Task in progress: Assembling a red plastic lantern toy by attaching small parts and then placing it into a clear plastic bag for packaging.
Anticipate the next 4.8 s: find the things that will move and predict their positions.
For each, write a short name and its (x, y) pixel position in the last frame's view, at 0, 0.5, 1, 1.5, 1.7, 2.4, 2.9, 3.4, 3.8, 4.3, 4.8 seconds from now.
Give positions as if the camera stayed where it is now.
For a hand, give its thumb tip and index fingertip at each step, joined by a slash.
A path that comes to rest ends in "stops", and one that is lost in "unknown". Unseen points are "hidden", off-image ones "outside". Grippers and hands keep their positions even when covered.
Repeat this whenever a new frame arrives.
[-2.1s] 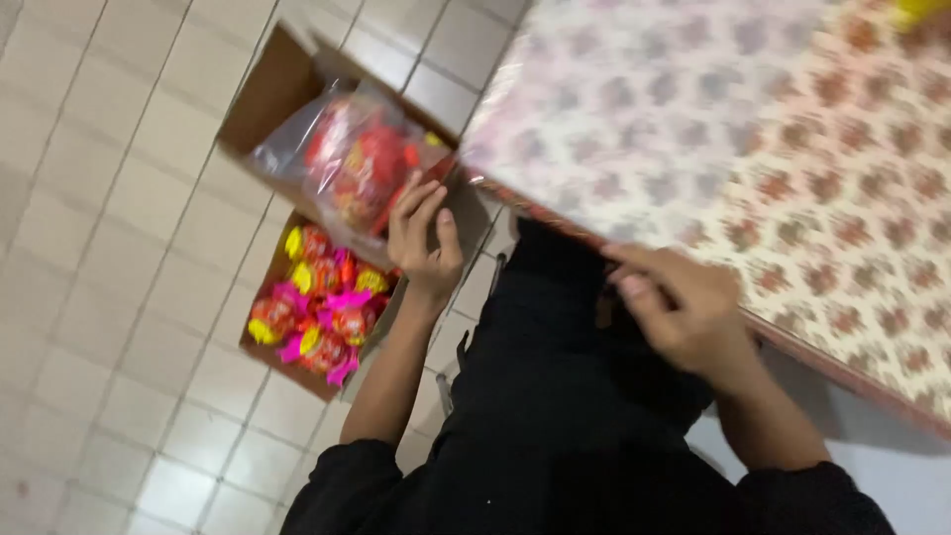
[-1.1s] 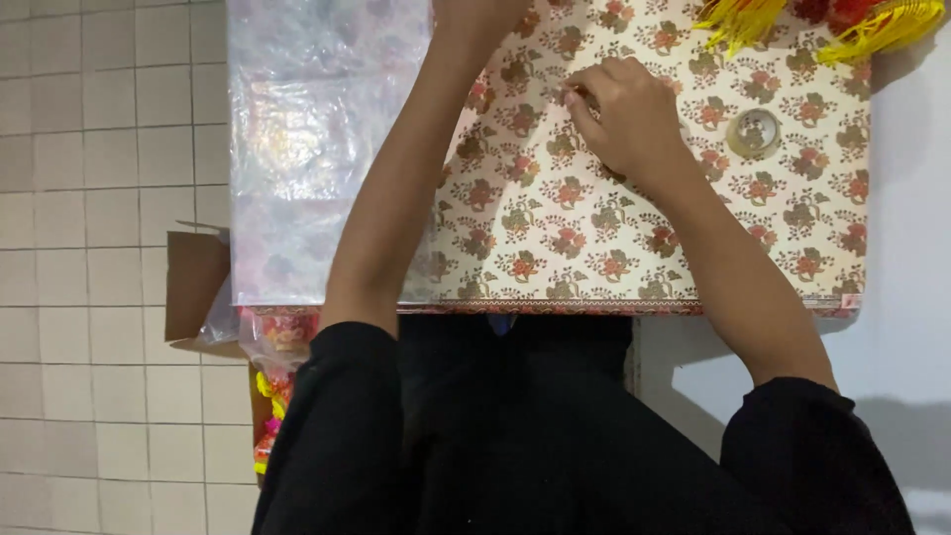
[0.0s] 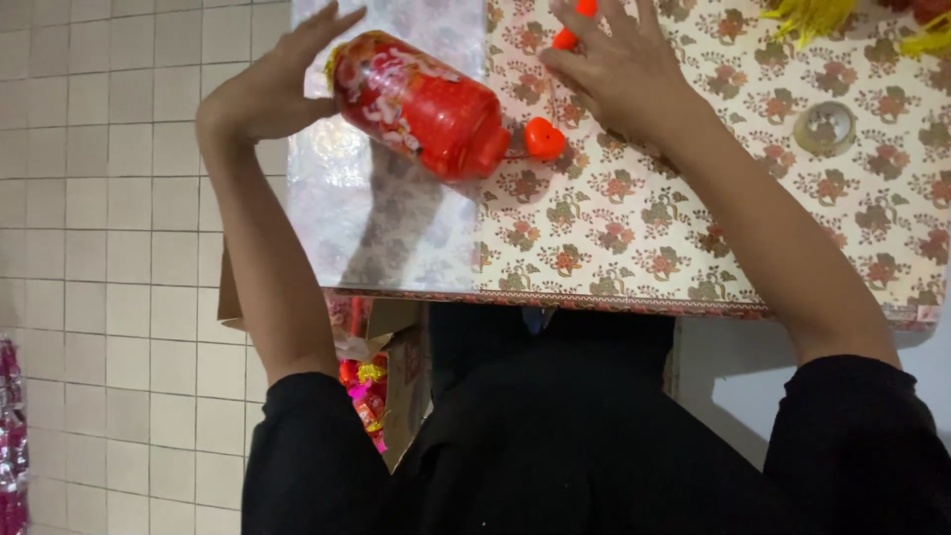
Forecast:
red plastic lantern: (418, 106) (443, 71) (434, 32) (380, 84) stops
orange tube handle: (582, 12) (664, 101) (631, 119) (622, 147) (615, 150) (619, 146) (617, 146) (612, 155) (606, 159) (613, 155) (614, 161)
small orange handle cap: (565, 39) (640, 95) (605, 109) (594, 140) (589, 143) (590, 146) (582, 143) (581, 148) (578, 150) (581, 151) (578, 158)
orange heart-shaped lantern piece: (544, 140) (560, 138) (534, 138) (515, 145) (507, 147) (483, 155) hidden hidden hidden hidden hidden
left hand: (351, 106)/(361, 13) (477, 162)/(480, 37) (481, 121)/(500, 6) (587, 153)/(594, 125) (582, 154)/(586, 127) (582, 160)/(587, 130) (579, 155)/(579, 131) (578, 163)/(574, 137) (572, 157)/(568, 142) (579, 166)/(580, 139) (580, 171)/(574, 147)
right hand: (563, 82)/(546, 57) (647, 98)/(643, 81) (623, 127)/(611, 89) (607, 157)/(605, 135) (604, 159)/(602, 138) (603, 151)/(607, 120) (596, 159)/(607, 132) (599, 170)/(606, 142) (592, 164)/(595, 144) (602, 159)/(604, 139) (598, 177)/(606, 155)

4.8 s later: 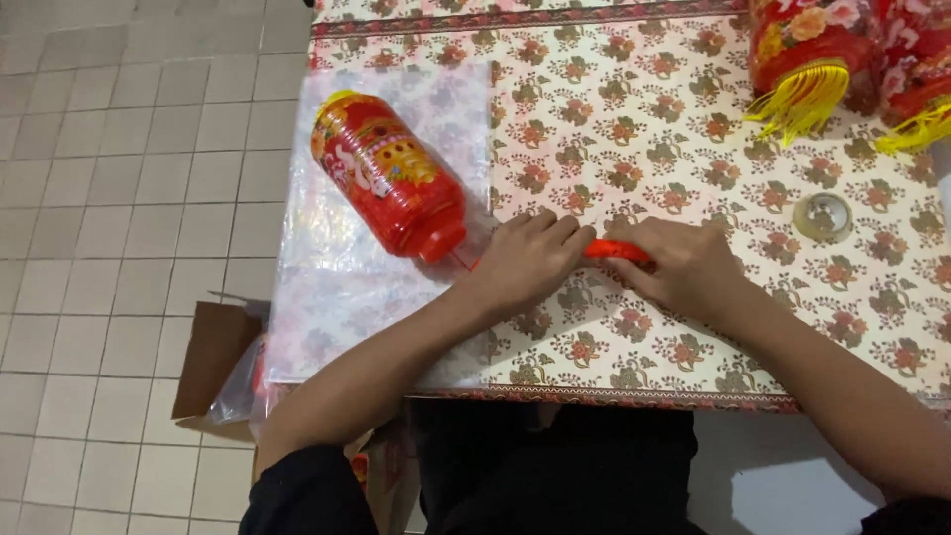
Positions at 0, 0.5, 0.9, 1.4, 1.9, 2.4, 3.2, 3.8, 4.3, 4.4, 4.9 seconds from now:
orange tube handle: (624, 251) (614, 250) (636, 244) (646, 226) (613, 256) (535, 229) (555, 213) (546, 208) (638, 213) (660, 216) (640, 234)
small orange handle cap: (590, 248) (589, 248) (601, 242) (591, 237) (581, 232) (571, 227) (571, 227) (571, 227) (571, 227) (569, 224) (585, 243)
left hand: (592, 261)/(583, 238) (595, 265)/(592, 238) (600, 264)/(600, 235) (578, 247)/(595, 230) (608, 273)/(617, 220) (526, 234)/(556, 216) (556, 222)/(574, 180) (531, 216)/(565, 186) (591, 234)/(581, 175) (588, 236)/(572, 182) (579, 247)/(586, 226)
right hand: (609, 267)/(615, 245) (613, 253)/(612, 238) (617, 258)/(620, 230) (626, 238)/(633, 208) (628, 280)/(623, 249) (752, 207)/(793, 180) (648, 248)/(642, 235) (617, 248)/(619, 204) (629, 225)/(637, 202) (637, 216)/(648, 195) (632, 219)/(643, 208)

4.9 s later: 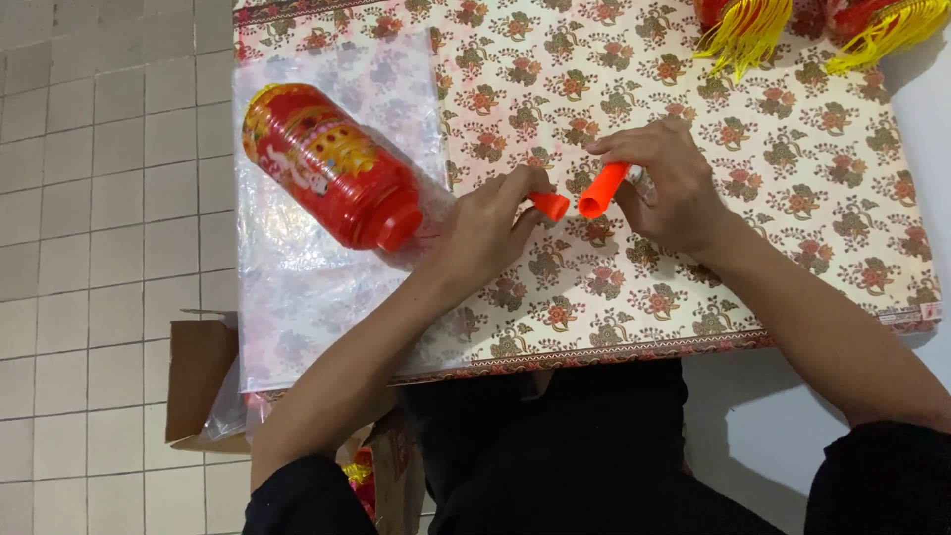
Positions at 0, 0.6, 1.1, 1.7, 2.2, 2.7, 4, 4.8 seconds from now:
orange tube handle: (603, 189) (626, 185) (607, 167) (646, 117) (650, 136) (631, 181) (565, 223) (587, 160)
small orange handle cap: (550, 205) (547, 202) (548, 181) (529, 189) (546, 205) (538, 200) (544, 183) (544, 183)
left hand: (545, 210)/(548, 187) (547, 201)/(553, 185) (544, 195)/(550, 156) (523, 202)/(526, 187) (511, 201)/(549, 187) (535, 211)/(556, 187) (571, 227)/(569, 205) (538, 189)/(540, 164)
right hand: (594, 174)/(603, 161) (599, 170)/(609, 160) (635, 155)/(629, 146) (633, 139)/(650, 113) (649, 141)/(662, 116) (614, 185)/(627, 169) (578, 248)/(567, 232) (646, 156)/(637, 145)

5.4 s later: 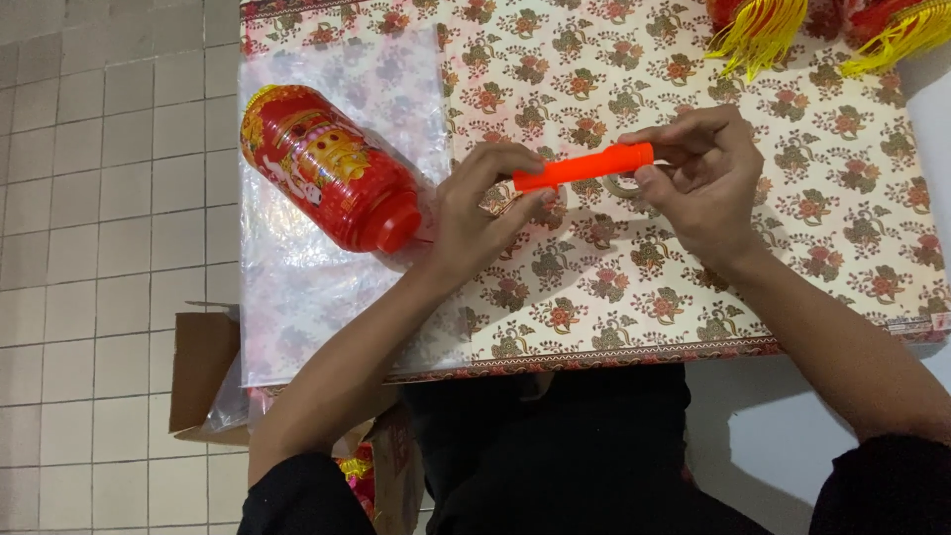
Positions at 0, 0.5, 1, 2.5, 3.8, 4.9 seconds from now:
orange tube handle: (584, 166) (592, 207) (582, 223) (643, 134) (596, 200) (597, 211)
small orange handle cap: (547, 184) (547, 184) (547, 184) (545, 206) (552, 204) (552, 212)
left hand: (543, 188)/(540, 162) (550, 203)/(558, 179) (553, 222)/(579, 209) (546, 216)/(547, 192) (556, 215)/(557, 190) (561, 218)/(569, 192)
right hand: (640, 173)/(667, 144) (592, 223)/(597, 194) (588, 234)/(604, 223) (640, 146)/(631, 138) (589, 210)/(586, 200) (599, 198)/(587, 201)

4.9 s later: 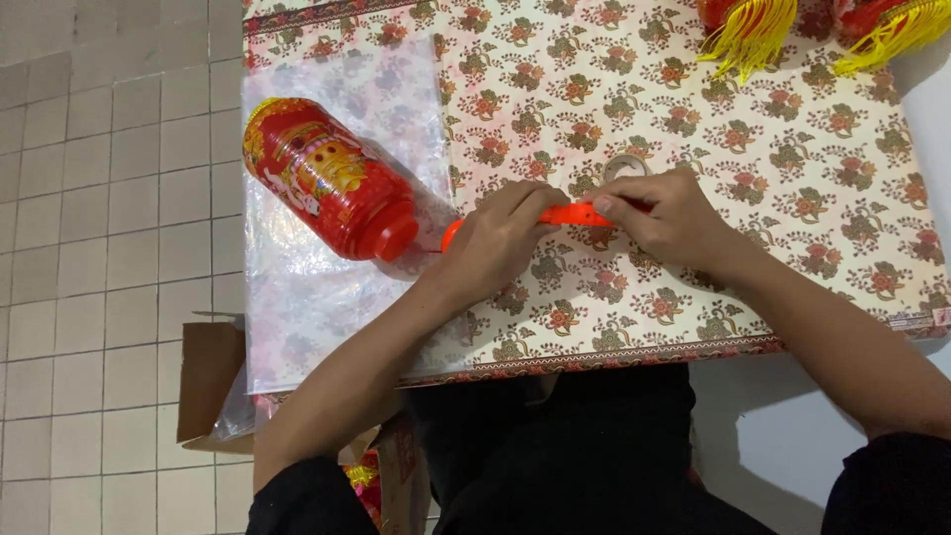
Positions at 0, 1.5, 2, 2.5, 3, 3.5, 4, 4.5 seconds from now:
red plastic lantern: (330, 178) (330, 178) (330, 178) (330, 178) (330, 178) (330, 178) (346, 162) (380, 179)
orange tube handle: (597, 214) (619, 190) (613, 196) (598, 198) (594, 202) (594, 215) (630, 155) (631, 168)
small orange handle cap: (553, 215) (553, 201) (553, 198) (551, 196) (554, 201) (566, 209) (581, 136) (612, 130)
orange heart-shaped lantern piece: (452, 235) (452, 235) (452, 235) (452, 235) (452, 235) (480, 210) (508, 185) (537, 187)
left hand: (562, 222)/(570, 196) (560, 212)/(566, 179) (561, 208)/(562, 175) (551, 205)/(562, 174) (556, 209)/(564, 180) (565, 221)/(565, 193) (523, 205)/(509, 143) (552, 202)/(542, 134)
right hand: (599, 201)/(587, 204) (611, 185)/(613, 166) (611, 184)/(610, 174) (607, 196)/(608, 212) (605, 192)/(599, 192) (594, 211)/(584, 205) (632, 152)/(625, 147) (605, 186)/(621, 133)

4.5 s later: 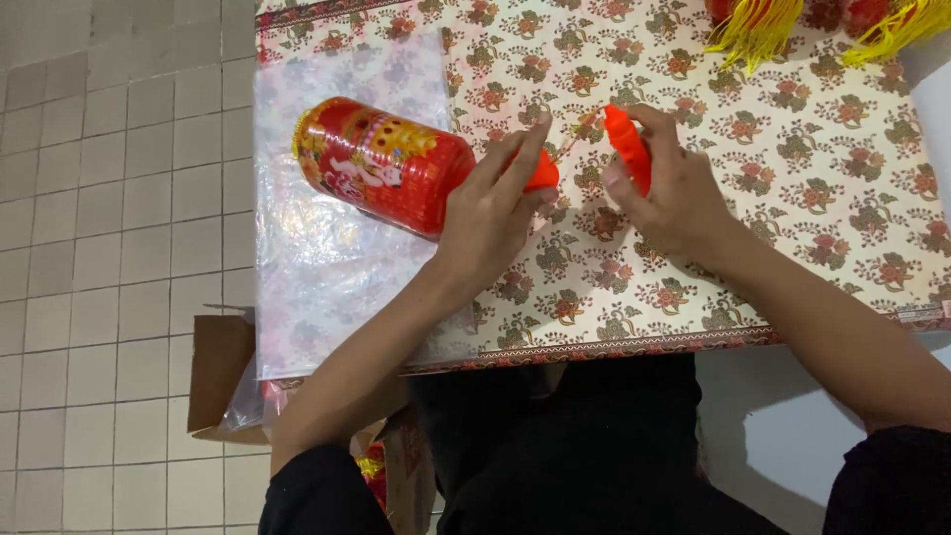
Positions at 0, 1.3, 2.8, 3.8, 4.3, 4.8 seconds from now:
red plastic lantern: (386, 166) (401, 172) (401, 172) (401, 172) (401, 172) (439, 160)
orange tube handle: (633, 155) (620, 185) (725, 203) stops
small orange handle cap: (615, 117) (593, 194) hidden hidden hidden hidden
orange heart-shaped lantern piece: (539, 172) hidden (562, 213) (576, 217) (583, 205) (618, 147)
left hand: (555, 190)/(545, 121) (568, 206)/(566, 181) (568, 235)/(569, 190) (538, 198)/(545, 203) (577, 231)/(549, 137) (515, 218)/(487, 103)
right hand: (607, 173)/(624, 121) (590, 202)/(588, 173) (576, 227)/(581, 191) (570, 232)/(583, 196) (575, 213)/(591, 196) (621, 157)/(634, 131)

